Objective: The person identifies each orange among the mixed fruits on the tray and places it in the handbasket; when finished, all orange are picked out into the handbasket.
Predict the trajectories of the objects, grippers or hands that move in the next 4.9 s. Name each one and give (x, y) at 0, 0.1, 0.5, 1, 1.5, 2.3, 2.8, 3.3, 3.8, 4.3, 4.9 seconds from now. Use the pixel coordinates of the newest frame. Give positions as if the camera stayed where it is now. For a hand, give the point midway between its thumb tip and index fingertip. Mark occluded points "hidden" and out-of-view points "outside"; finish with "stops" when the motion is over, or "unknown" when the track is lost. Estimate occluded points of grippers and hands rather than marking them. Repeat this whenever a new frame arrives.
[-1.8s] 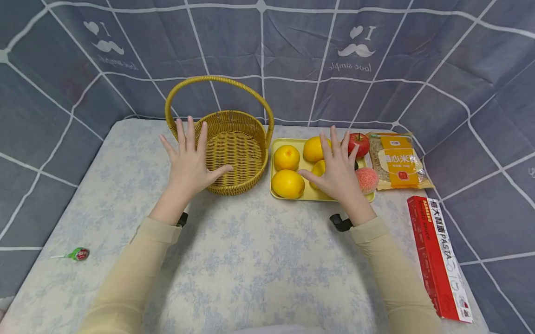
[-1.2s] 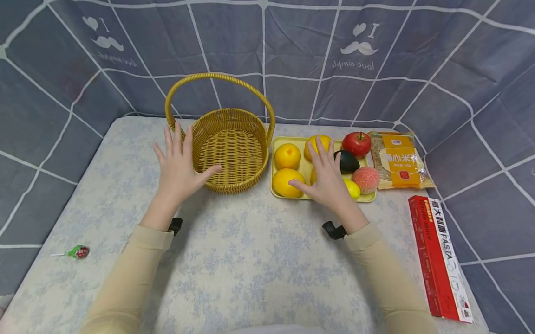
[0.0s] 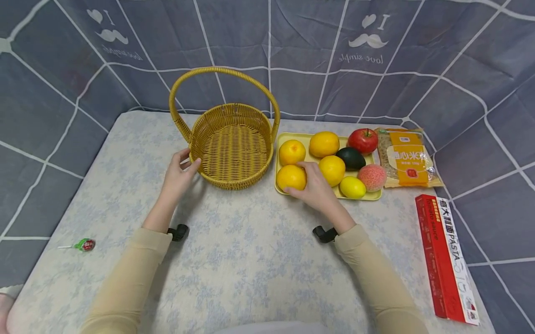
orange: (291, 178) (291, 178) (291, 179) (289, 174) (259, 152) (220, 143) (218, 139) (217, 136) (217, 137) (216, 143) (215, 155)
right hand: (288, 177) (288, 178) (289, 178) (288, 172) (257, 150) (219, 138) (216, 134) (213, 132) (214, 134) (211, 137) (217, 132)

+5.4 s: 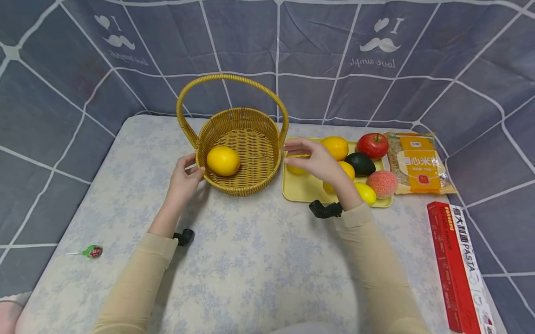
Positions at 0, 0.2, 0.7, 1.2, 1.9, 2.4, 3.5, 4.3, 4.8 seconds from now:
orange: (296, 165) (296, 165) (296, 165) (296, 165) (300, 158) (299, 158) (270, 153) (227, 167) (225, 170)
right hand: (282, 151) (298, 150) (304, 148) (300, 151) (298, 156) (298, 157) (269, 150) (224, 166) (222, 168)

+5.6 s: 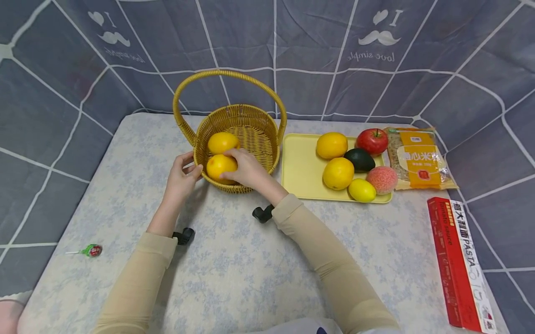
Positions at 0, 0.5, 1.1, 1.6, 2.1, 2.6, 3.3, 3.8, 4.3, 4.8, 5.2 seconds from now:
orange: (221, 167) (225, 169) (234, 172) stops
orange: (338, 173) (338, 173) (338, 173) (338, 173) (338, 173) (338, 173) (339, 173) (336, 171) (332, 171) (320, 168) (299, 159)
right hand: (219, 164) (225, 161) (268, 163) (327, 164) (346, 164) (345, 165) (340, 167) (336, 167) (331, 168) (317, 167) (297, 158)

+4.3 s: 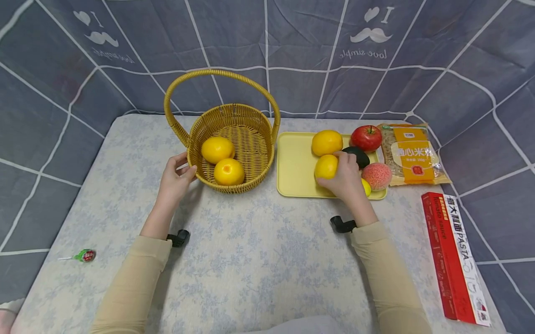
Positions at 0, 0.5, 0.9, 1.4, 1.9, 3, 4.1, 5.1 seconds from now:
orange: (327, 169) (314, 167) (293, 158) (267, 152) (250, 151) (245, 150) (251, 149) (251, 149)
right hand: (325, 166) (312, 166) (291, 156) (265, 150) (247, 149) (243, 149) (292, 143) (325, 130)

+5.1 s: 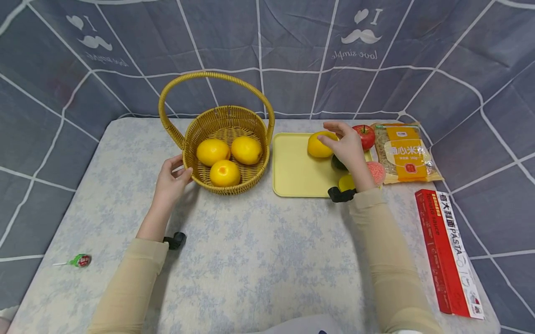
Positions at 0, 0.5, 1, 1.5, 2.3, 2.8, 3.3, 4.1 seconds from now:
orange: (320, 145) (320, 145) (318, 145) (317, 144) (315, 143) (309, 142) (284, 148) (249, 154)
right hand: (319, 130) (316, 132) (314, 134) (314, 141) (312, 142) (307, 139) (286, 145) (246, 150)

